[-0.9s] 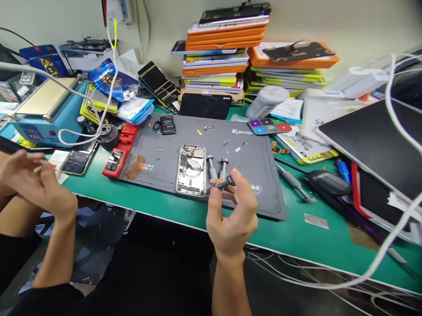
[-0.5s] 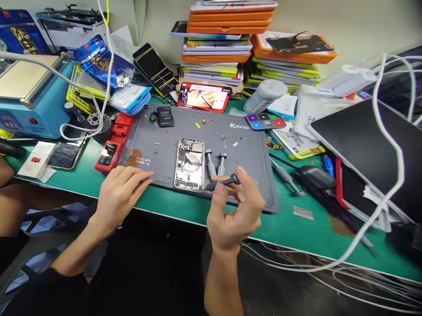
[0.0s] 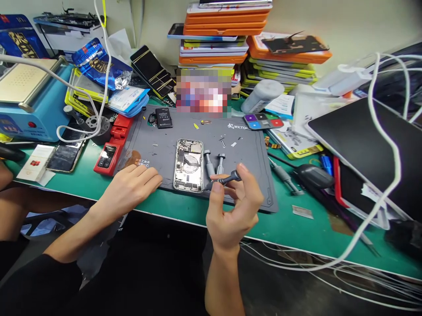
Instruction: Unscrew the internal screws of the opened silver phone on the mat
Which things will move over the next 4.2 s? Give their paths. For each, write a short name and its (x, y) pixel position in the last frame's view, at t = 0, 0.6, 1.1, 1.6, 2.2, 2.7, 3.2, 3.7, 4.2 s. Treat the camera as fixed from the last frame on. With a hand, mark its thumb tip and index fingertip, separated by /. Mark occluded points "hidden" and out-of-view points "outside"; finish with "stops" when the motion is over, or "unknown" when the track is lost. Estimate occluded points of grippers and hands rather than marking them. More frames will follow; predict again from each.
gray precision screwdriver: (227, 179) (228, 182) (232, 181) (236, 181) (195, 184) (216, 178) (237, 173) (259, 167) (231, 169)
left hand: (157, 181)/(158, 183) (172, 182)/(170, 182) (177, 179)/(177, 177) (170, 175)/(169, 178) (176, 182)/(177, 180) (176, 181)/(177, 180) (176, 181)/(176, 180) (169, 177)/(168, 180) (140, 168)/(139, 189)
right hand: (213, 185)/(240, 169) (216, 186)/(248, 171) (218, 186)/(247, 167) (223, 186)/(258, 168) (195, 181)/(192, 174) (192, 178)/(184, 175) (189, 180)/(183, 172) (250, 171)/(272, 141) (223, 162)/(224, 171)

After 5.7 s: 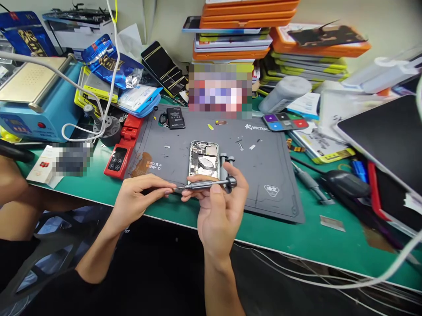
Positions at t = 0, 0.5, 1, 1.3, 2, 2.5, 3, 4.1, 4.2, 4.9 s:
gray precision screwdriver: (206, 185) (213, 184) (180, 175) (208, 181) (201, 184) (201, 185) (200, 184) (236, 176) (222, 175) (214, 173)
left hand: (171, 190)/(176, 189) (160, 181)/(162, 183) (153, 173)/(157, 186) (162, 181)/(166, 178) (165, 184)/(171, 182) (165, 184)/(170, 183) (166, 184)/(170, 184) (164, 180)/(170, 185) (163, 179)/(168, 187) (165, 182)/(169, 190)
right hand: (214, 184)/(221, 166) (214, 188)/(226, 178) (182, 181)/(181, 177) (215, 183)/(221, 170) (209, 187)/(216, 170) (210, 187)/(216, 171) (207, 186)/(211, 173) (224, 182)/(259, 169) (212, 181)/(237, 166) (205, 182)/(227, 164)

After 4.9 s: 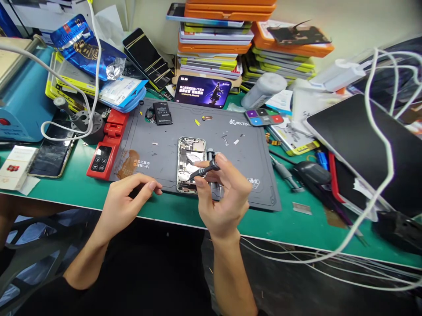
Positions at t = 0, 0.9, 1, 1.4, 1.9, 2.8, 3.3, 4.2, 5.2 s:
gray precision screwdriver: (202, 171) (201, 171) (201, 173) (201, 167) (229, 162) (228, 157) (226, 158) (234, 166) hidden
left hand: (154, 182)/(159, 190) (153, 180)/(157, 190) (153, 181)/(156, 191) (151, 179)/(153, 186) (143, 176)/(135, 198) (137, 170)/(134, 194) (137, 170)/(139, 179) (160, 185)/(161, 187) (148, 176)/(147, 193)
right hand: (193, 180)/(215, 162) (205, 173)/(213, 160) (205, 172)/(212, 162) (198, 176)/(206, 160) (229, 159)/(232, 149) (216, 164)/(216, 166) (217, 169)/(216, 169) (227, 173)/(234, 165) (207, 158)/(209, 163)

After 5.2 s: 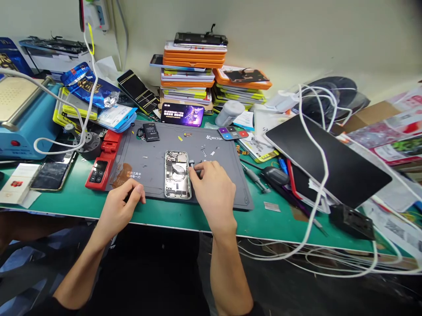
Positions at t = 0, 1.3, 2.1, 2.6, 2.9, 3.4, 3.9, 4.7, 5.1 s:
gray precision screwdriver: (198, 171) (182, 166) (181, 167) (181, 167) (181, 167) (181, 166) (191, 154) (167, 152) (162, 152)
left hand: (141, 185)/(140, 201) (164, 194)/(169, 193) (165, 193)/(169, 194) (163, 194)/(170, 194) (162, 195)/(170, 194) (162, 195)/(172, 195) (164, 194)/(170, 192) (167, 195)/(172, 186) (167, 195)/(171, 188)
right hand: (191, 168)/(194, 173) (195, 179)/(210, 160) (193, 178)/(204, 162) (193, 178)/(203, 161) (193, 177)/(203, 162) (193, 177)/(202, 160) (211, 175)/(240, 154) (175, 175)/(184, 154) (176, 176)/(178, 155)

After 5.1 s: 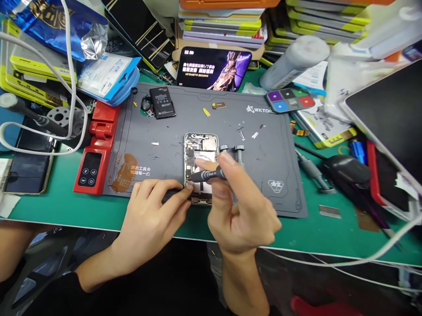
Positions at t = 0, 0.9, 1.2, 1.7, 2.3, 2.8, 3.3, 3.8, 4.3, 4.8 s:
gray precision screwdriver: (210, 175) (213, 182) (218, 177) (338, 193) (307, 193) (310, 194) (315, 196) (314, 196) (309, 194) (342, 206)
left hand: (184, 200)/(190, 190) (156, 160)/(154, 161) (158, 158)/(153, 159) (170, 190)/(174, 182) (188, 188)/(191, 184) (187, 187)/(191, 187) (188, 190)/(191, 189) (192, 190)/(187, 189) (191, 189)/(189, 190) (130, 182)/(134, 177)
right hand: (206, 183)/(224, 158) (219, 180)/(225, 161) (215, 183)/(221, 162) (348, 190)/(406, 171) (300, 196)/(343, 179) (302, 197)/(340, 180) (298, 197)/(359, 186) (301, 198)/(341, 185) (300, 199)/(330, 180) (298, 196)/outside

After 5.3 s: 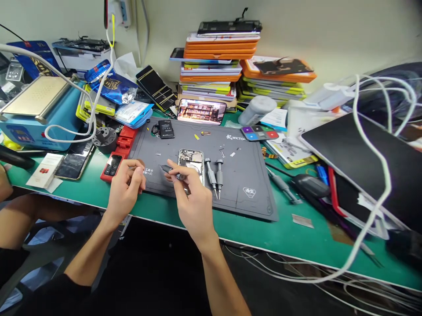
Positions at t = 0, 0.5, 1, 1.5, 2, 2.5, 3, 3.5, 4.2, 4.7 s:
gray precision screwdriver: (173, 172) (181, 170) (173, 169) (208, 174) (204, 178) (204, 178) (204, 178) (203, 179) (203, 179) (235, 179)
left hand: (141, 167)/(142, 171) (144, 169)/(144, 171) (144, 169)/(148, 170) (174, 192)/(179, 175) (178, 191)/(185, 184) (174, 191)/(185, 184) (175, 191)/(185, 188) (176, 192)/(186, 189) (176, 194)/(186, 190) (177, 191)/(183, 187)
right hand: (175, 178)/(168, 175) (185, 173)/(184, 169) (174, 175)/(169, 173) (216, 172)/(223, 157) (206, 174)/(218, 160) (207, 175)/(217, 160) (206, 174)/(215, 157) (206, 174)/(215, 159) (206, 176)/(213, 159) (222, 180)/(260, 166)

